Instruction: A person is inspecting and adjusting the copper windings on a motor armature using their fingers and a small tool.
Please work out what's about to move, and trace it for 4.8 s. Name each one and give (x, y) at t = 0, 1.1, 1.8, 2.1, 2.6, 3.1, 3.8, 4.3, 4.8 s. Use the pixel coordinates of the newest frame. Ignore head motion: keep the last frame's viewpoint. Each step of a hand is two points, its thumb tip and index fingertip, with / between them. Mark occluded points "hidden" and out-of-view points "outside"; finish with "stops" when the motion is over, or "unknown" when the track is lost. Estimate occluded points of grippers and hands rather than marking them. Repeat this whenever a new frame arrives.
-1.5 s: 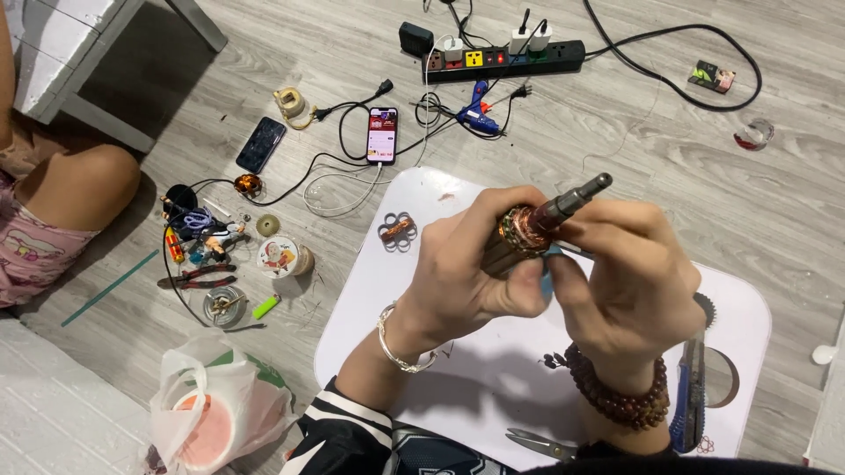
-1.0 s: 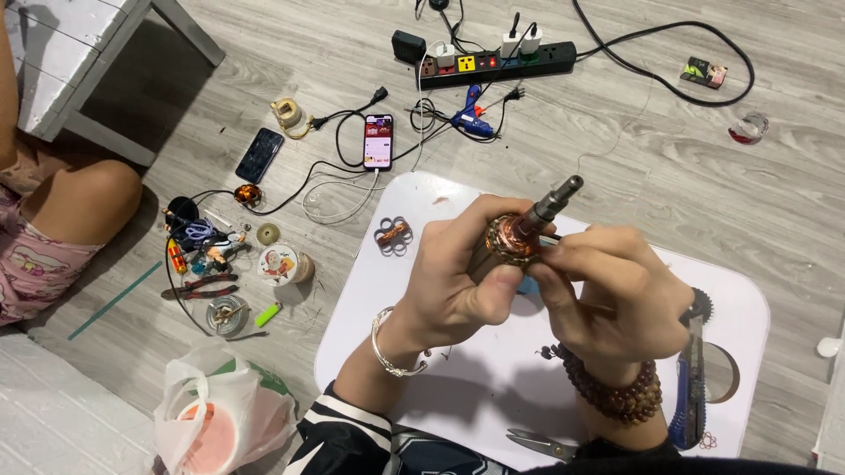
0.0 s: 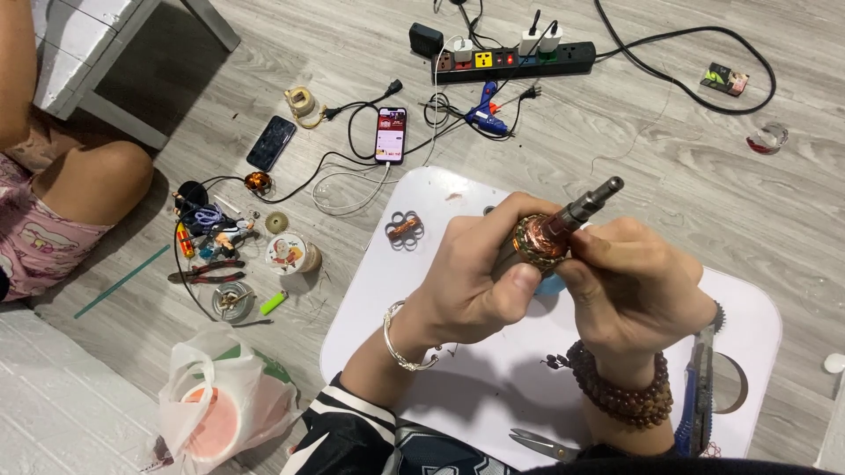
motor armature with copper windings and steel shaft: (544, 236) (536, 234) (546, 220) (551, 205) (539, 220) (535, 224) stops
left hand: (533, 271)/(566, 221) (540, 277)/(560, 238) (531, 241)/(565, 202) (533, 210)/(563, 143) (529, 250)/(559, 191) (526, 251)/(564, 205) (519, 263)/(563, 209) (519, 254)/(563, 207) (514, 242)/(566, 208)
right hand: (560, 265)/(585, 251) (552, 260)/(572, 253) (556, 250)/(577, 239) (551, 232)/(577, 225) (556, 245)/(582, 233) (552, 248)/(577, 244) stops

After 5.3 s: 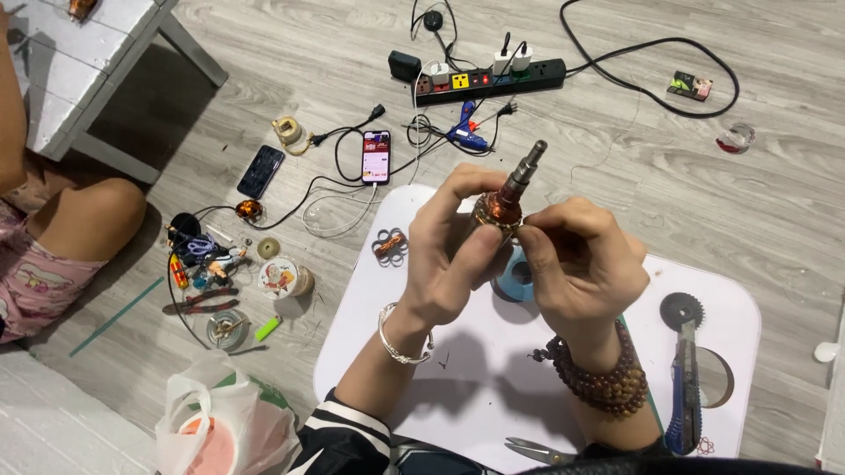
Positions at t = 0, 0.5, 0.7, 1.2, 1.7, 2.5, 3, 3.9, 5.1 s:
left hand: (494, 227)/(511, 183) (485, 225)/(511, 173) (486, 229)/(515, 182) (489, 231)/(516, 186) (479, 229)/(521, 194) (490, 244)/(519, 199) (491, 254)/(524, 207) (499, 245)/(511, 186) (481, 241)/(509, 192)
right hand: (517, 218)/(529, 221) (500, 221)/(517, 228) (507, 224)/(519, 227) (519, 220)/(527, 224) (523, 222)/(526, 227) (524, 223)/(535, 227) (519, 233)/(529, 233) (527, 226)/(534, 227) (517, 231)/(525, 234)

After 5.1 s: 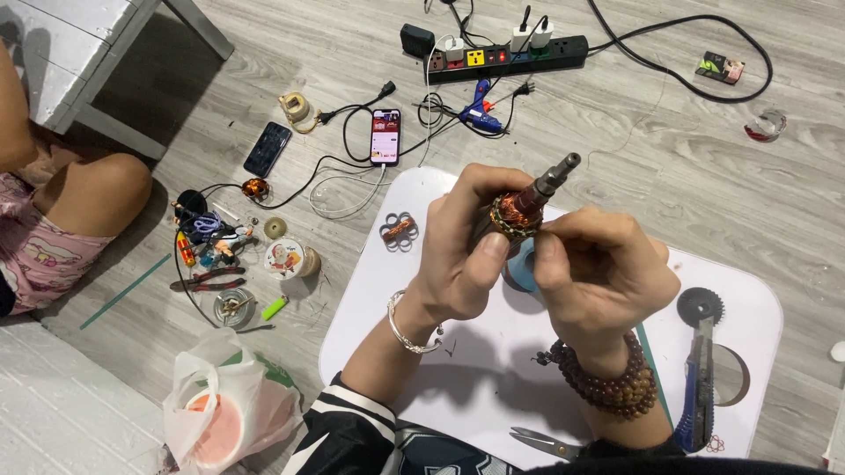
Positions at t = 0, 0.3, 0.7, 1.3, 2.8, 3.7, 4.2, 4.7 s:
left hand: (501, 238)/(533, 186) (504, 243)/(533, 188) (506, 246)/(535, 191) (507, 245)/(533, 189) (520, 260)/(555, 184) (503, 239)/(538, 188) (506, 251)/(534, 183) (501, 244)/(522, 182)

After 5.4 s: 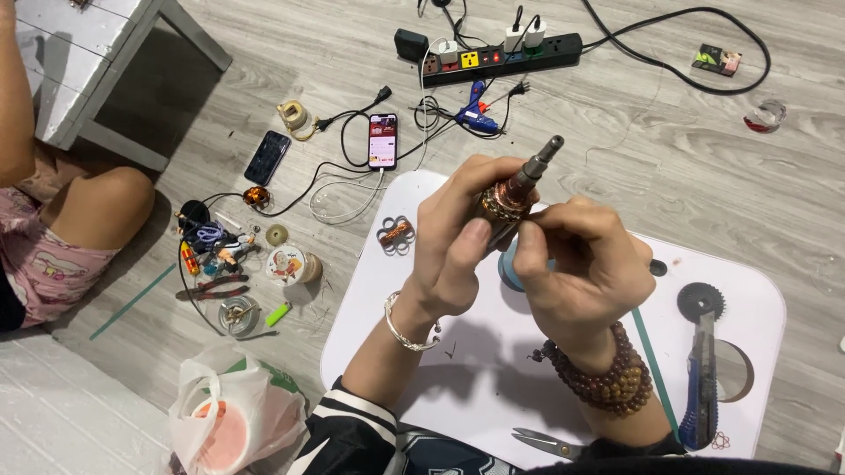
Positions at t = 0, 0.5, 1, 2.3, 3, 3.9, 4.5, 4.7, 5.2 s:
motor armature with copper windings and steel shaft: (507, 202) (500, 208) (495, 212) (511, 197) (499, 209) (500, 213) (494, 217) stops
left hand: (487, 227)/(525, 169) (493, 239)/(516, 178) (495, 243)/(512, 181) (499, 212)/(524, 155) (491, 240)/(519, 181) (495, 248)/(520, 183) (499, 256)/(519, 190) (500, 255)/(518, 193) (488, 245)/(523, 203)
right hand: (529, 227)/(543, 222) (526, 231)/(541, 226) (521, 233)/(536, 227) (539, 215)/(551, 209) (526, 228)/(538, 222) (527, 232)/(543, 229) (519, 239)/(537, 234) stops

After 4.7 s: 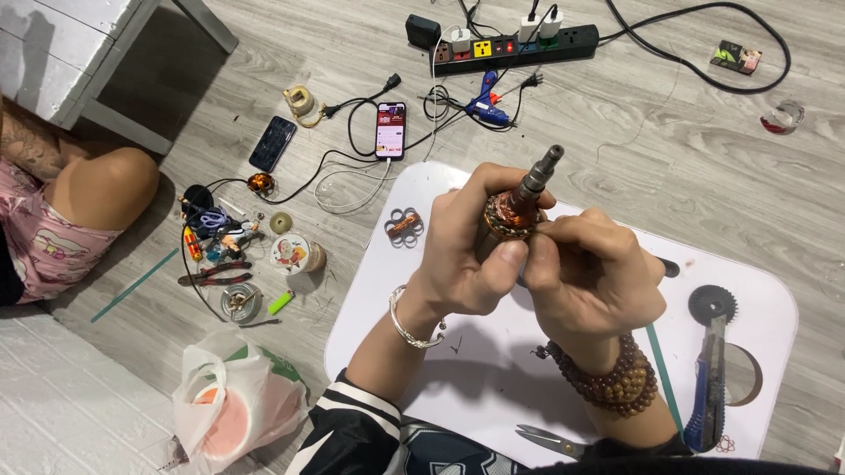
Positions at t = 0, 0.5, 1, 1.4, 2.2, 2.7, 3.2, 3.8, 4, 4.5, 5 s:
motor armature with copper windings and steel shaft: (511, 214) (511, 215) (527, 208) (526, 206) (516, 212) (517, 216) (536, 204) (519, 211) (520, 212) (518, 215) (513, 219)
left hand: (518, 252)/(539, 188) (508, 242)/(545, 199) (517, 230)/(537, 177) (512, 247)/(543, 175) (507, 241)/(530, 180) (498, 245)/(547, 200) (524, 235)/(541, 174) (513, 246)/(529, 181) (513, 246)/(529, 181) (510, 253)/(532, 186) (510, 255)/(532, 189)
right hand: (534, 235)/(553, 231) (537, 237)/(553, 233) (560, 223)/(575, 221) (557, 225)/(573, 221) (547, 229)/(562, 222) (544, 231)/(561, 222) (563, 227)/(577, 218) (555, 229)/(569, 219) (556, 230)/(567, 223) (556, 232)/(566, 226) (548, 241)/(561, 230)

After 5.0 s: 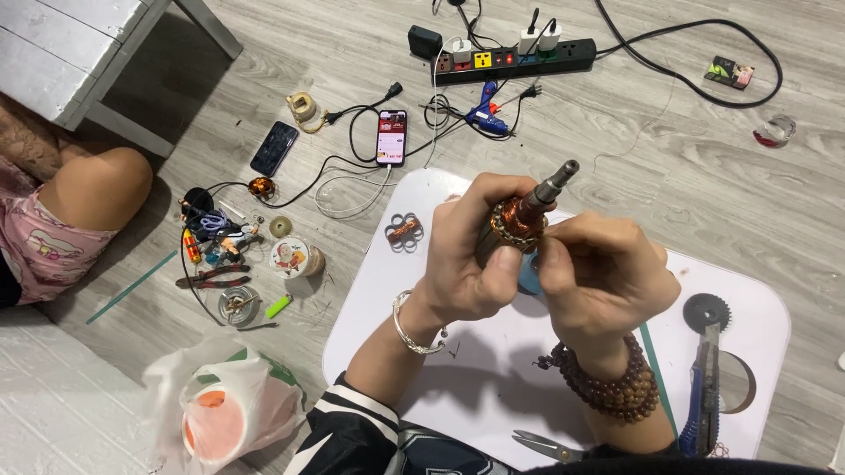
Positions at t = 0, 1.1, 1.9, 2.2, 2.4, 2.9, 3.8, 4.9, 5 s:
left hand: (515, 255)/(536, 193) (503, 236)/(526, 189) (512, 238)/(545, 180) (513, 245)/(542, 186) (515, 248)/(543, 190) (517, 250)/(539, 185) (515, 253)/(535, 187) (501, 220)/(534, 185) (502, 213)/(548, 174)

